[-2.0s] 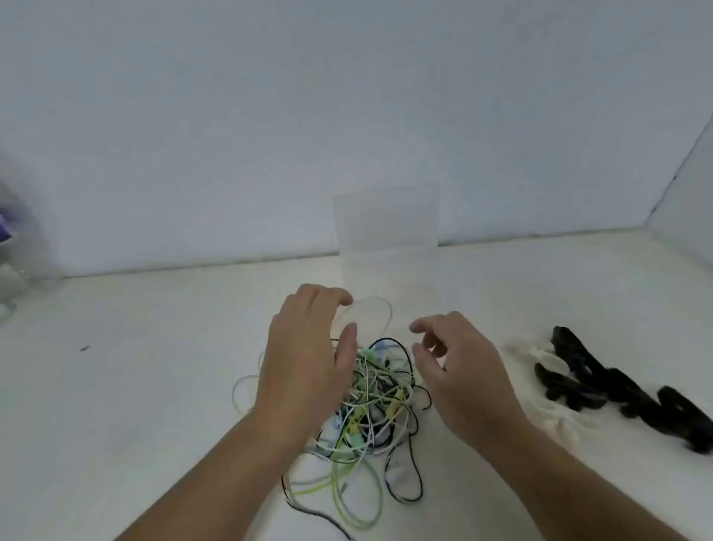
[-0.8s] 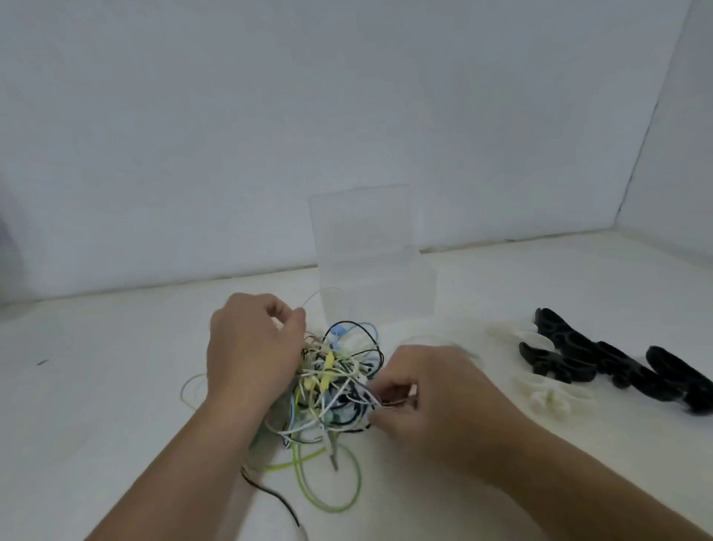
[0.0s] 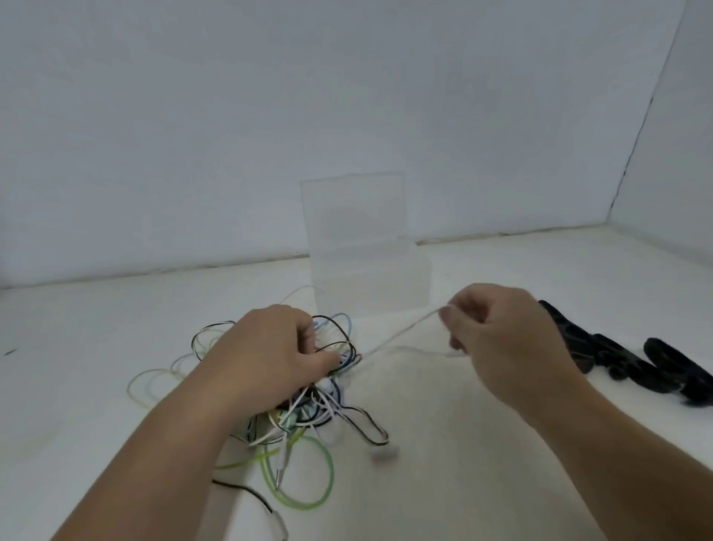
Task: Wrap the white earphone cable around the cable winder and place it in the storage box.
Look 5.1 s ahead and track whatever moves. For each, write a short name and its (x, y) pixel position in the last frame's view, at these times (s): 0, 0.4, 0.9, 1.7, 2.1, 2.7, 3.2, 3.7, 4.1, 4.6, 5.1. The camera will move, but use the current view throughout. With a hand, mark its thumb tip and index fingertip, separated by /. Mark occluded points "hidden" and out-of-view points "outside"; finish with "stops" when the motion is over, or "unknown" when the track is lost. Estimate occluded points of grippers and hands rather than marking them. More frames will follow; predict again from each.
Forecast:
white earphone cable: (418, 322) (443, 287) (413, 303) (385, 309) (428, 323) (429, 322) (500, 239) (440, 301) (490, 262) (402, 298) (417, 287)
tangled bunch of colored earphones: (290, 399) (282, 381) (238, 383) (286, 376) (290, 398) (253, 383) (268, 385) (235, 369) (235, 378) (223, 373) (224, 373)
left hand: (343, 348)/(303, 360) (255, 301)/(246, 309) (384, 352)/(377, 336) (282, 247)/(305, 268) (367, 326)/(360, 353) (407, 355)/(407, 325) (312, 331)/(265, 278) (403, 341)/(399, 259) (325, 300)/(326, 316) (393, 310)/(389, 325) (380, 325)/(380, 330)
right hand: (443, 306)/(449, 328) (496, 273)/(486, 297) (461, 256)/(436, 309) (413, 369)/(446, 375) (448, 317)/(451, 333) (444, 318)/(428, 302) (549, 234)/(540, 221) (437, 343)/(447, 302) (526, 253)/(561, 230) (390, 353)/(385, 282) (492, 233)/(449, 251)

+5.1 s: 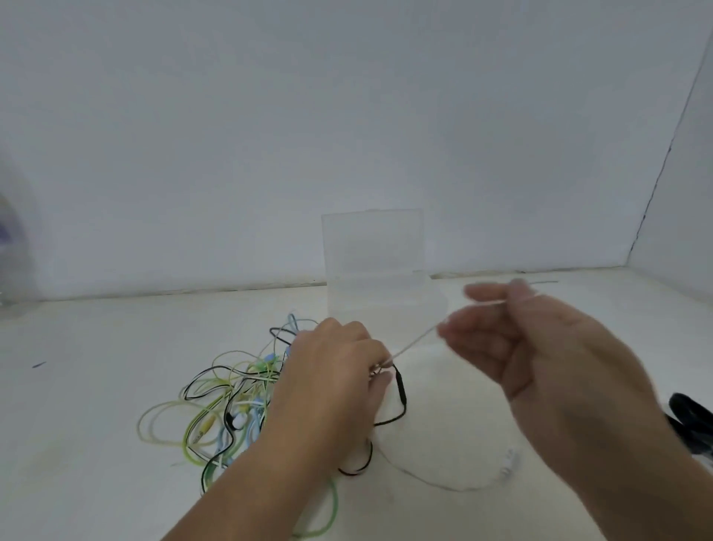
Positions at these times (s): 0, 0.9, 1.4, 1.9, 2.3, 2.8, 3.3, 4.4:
white earphone cable: (435, 328) (443, 395) (504, 288) (482, 344) (584, 375) (502, 425) (485, 455) (436, 366)
tangled bunch of colored earphones: (247, 407) (258, 411) (285, 407) (249, 403) (249, 409) (257, 405) (257, 405) (242, 400)
left hand: (396, 363)/(395, 367) (366, 345)/(368, 354) (291, 329)/(292, 335) (383, 377)/(398, 337) (352, 355)/(354, 359) (330, 356)/(345, 321) (355, 522)/(389, 500) (397, 351)/(408, 354)
right hand: (510, 280)/(467, 295) (402, 391)/(399, 347) (571, 274)/(571, 287) (520, 330)/(530, 352) (554, 306)/(584, 325) (519, 360)/(537, 277) (475, 349)/(473, 309) (445, 371)/(435, 294)

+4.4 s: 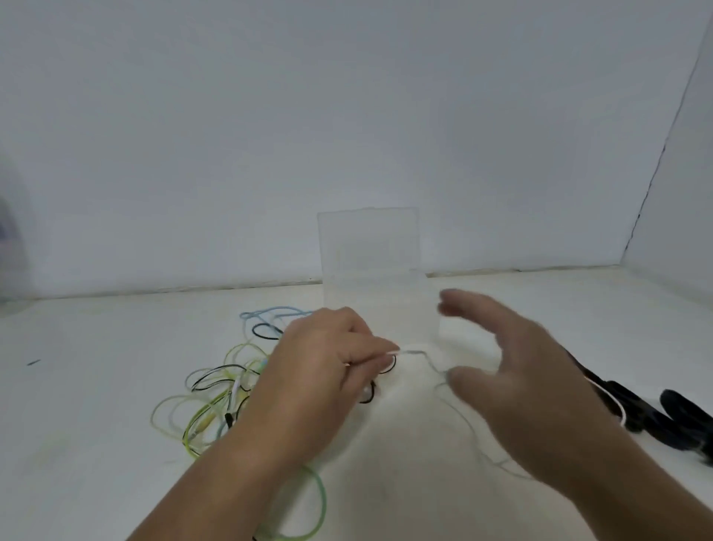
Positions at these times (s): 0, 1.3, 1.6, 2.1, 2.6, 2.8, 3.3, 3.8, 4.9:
white earphone cable: (429, 363) (470, 368) (480, 385) (463, 381) (480, 380) (492, 371) (488, 385) (522, 383) (483, 435)
tangled bunch of colored earphones: (234, 396) (287, 412) (307, 419) (315, 422) (326, 419) (325, 412) (318, 422) (284, 415) (227, 408)
left hand: (391, 348)/(402, 350) (346, 361)/(359, 360) (361, 380)/(341, 386) (386, 385)/(349, 357) (373, 359)/(324, 349) (334, 310)/(289, 338) (389, 347)/(369, 302) (285, 371)/(296, 369) (391, 407)/(405, 419)
right hand: (438, 367)/(428, 291) (452, 320)/(440, 336) (462, 333)/(454, 350) (431, 342)/(449, 352) (452, 320)/(455, 342) (474, 309)/(468, 343) (453, 318)/(449, 345) (522, 289)/(539, 321) (524, 374)/(497, 357)

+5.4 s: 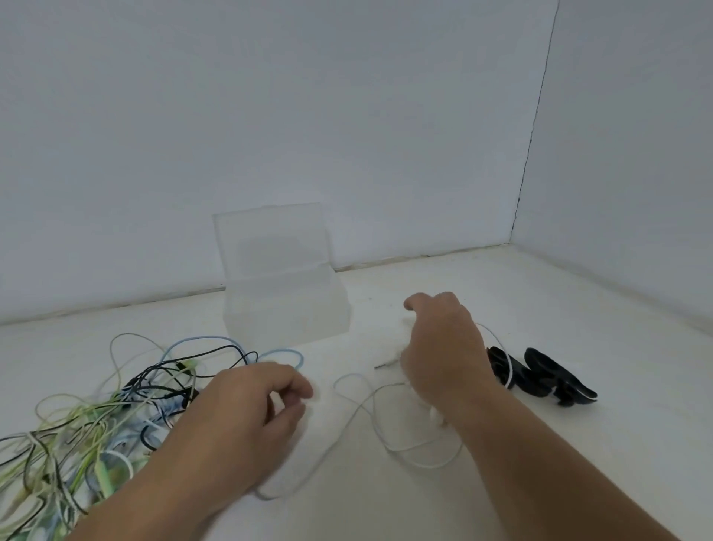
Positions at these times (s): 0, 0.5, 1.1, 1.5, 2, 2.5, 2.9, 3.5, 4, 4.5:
white earphone cable: (379, 413) (365, 395) (392, 379) (389, 388) (360, 393) (353, 389) (384, 340) (390, 310) (374, 323) (347, 399)
black cable winder: hidden hidden (455, 380) (418, 336) (332, 339) (370, 375) (381, 378) (348, 343) (314, 335) (325, 358)
left hand: (300, 400)/(310, 404) (356, 334)/(358, 332) (360, 371)/(373, 382) (369, 363)/(370, 394) (329, 337)/(330, 327) (359, 342)/(371, 351) (363, 348)/(374, 342) (333, 340)/(352, 312) (304, 322)/(330, 306) (318, 341)/(344, 334)
right hand: (426, 340)/(405, 300) (393, 344)/(352, 285) (468, 364)/(465, 363) (426, 350)/(425, 344) (342, 363)/(335, 318) (372, 341)/(368, 343) (401, 316)/(386, 316) (423, 280)/(402, 283) (412, 354)/(397, 289) (339, 329)/(348, 362)

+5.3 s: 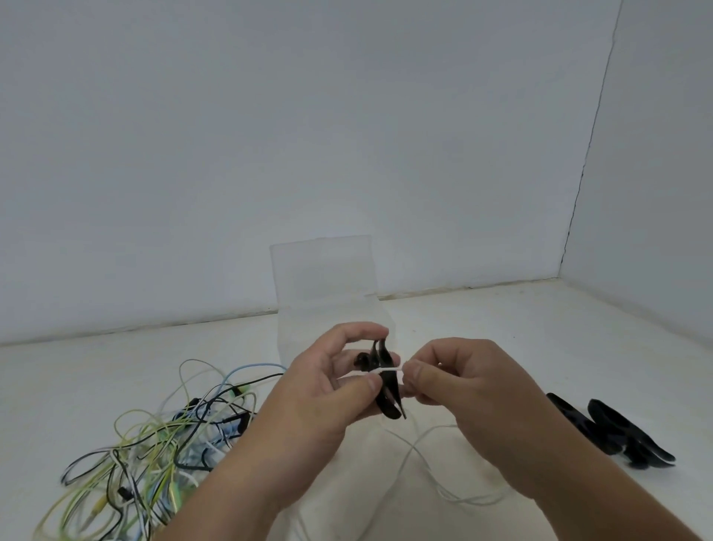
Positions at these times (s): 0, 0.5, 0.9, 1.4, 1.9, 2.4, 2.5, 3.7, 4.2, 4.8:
white earphone cable: (412, 441) (409, 443) (413, 445) (410, 450) (418, 453) (403, 454) (405, 447) (396, 450) (409, 451) (418, 433)
black cable winder: (385, 377) (375, 377) (387, 397) (396, 402) (401, 401) (353, 365) (361, 375) (356, 356) (363, 379) (401, 414)
left hand: (381, 380)/(393, 336) (379, 370)/(379, 350) (385, 387)/(396, 385) (393, 392)/(407, 376) (403, 399)/(406, 373) (357, 360)/(357, 346) (370, 374)/(369, 351) (361, 359)/(354, 340) (380, 385)/(372, 364) (408, 421)/(405, 393)
right hand: (399, 362)/(400, 392) (385, 370)/(383, 379) (413, 360)/(416, 379) (418, 349)/(414, 362) (410, 372)/(406, 390) (366, 412)/(365, 436) (379, 386)/(377, 415) (378, 416)/(375, 447) (386, 383)/(389, 396) (416, 343)/(419, 366)

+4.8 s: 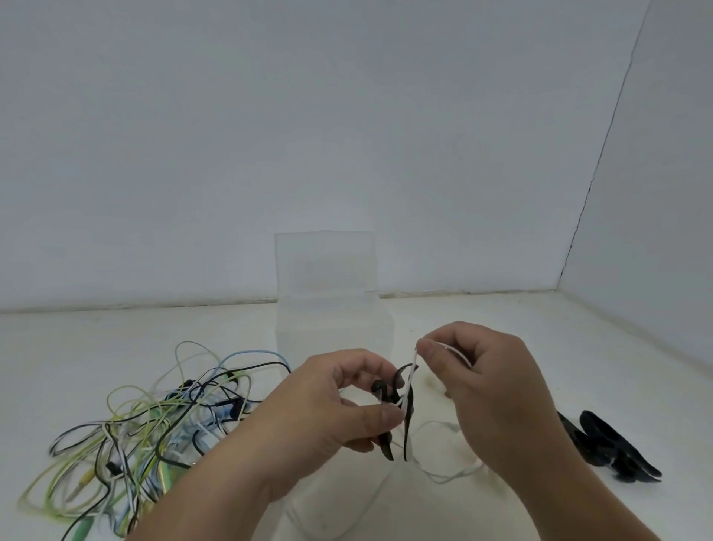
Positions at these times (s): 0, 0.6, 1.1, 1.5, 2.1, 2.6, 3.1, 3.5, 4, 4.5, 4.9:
white earphone cable: (414, 429) (398, 448) (396, 431) (409, 402) (389, 418) (378, 389) (394, 382) (406, 394) (408, 396) (399, 405) (400, 381)
black cable winder: (398, 409) (376, 371) (382, 395) (399, 412) (375, 366) (349, 352) (381, 391) (390, 408) (393, 405) (384, 370) (320, 323)
left hand: (405, 417)/(404, 389) (380, 369)/(377, 355) (406, 421)/(392, 385) (410, 427)/(409, 394) (396, 388)/(379, 356) (358, 357)/(349, 343) (397, 407)/(391, 378) (402, 420)/(402, 393) (405, 419)/(401, 389) (393, 382)/(385, 358) (324, 321)/(323, 310)
right hand: (418, 340)/(420, 363) (380, 403)/(377, 447) (402, 379)/(401, 413) (421, 338)/(424, 365) (392, 387)/(391, 430) (385, 395)/(381, 432) (409, 357)/(413, 388) (416, 344)/(420, 365) (415, 341)/(418, 376) (400, 371)/(402, 416) (415, 380)/(400, 380)

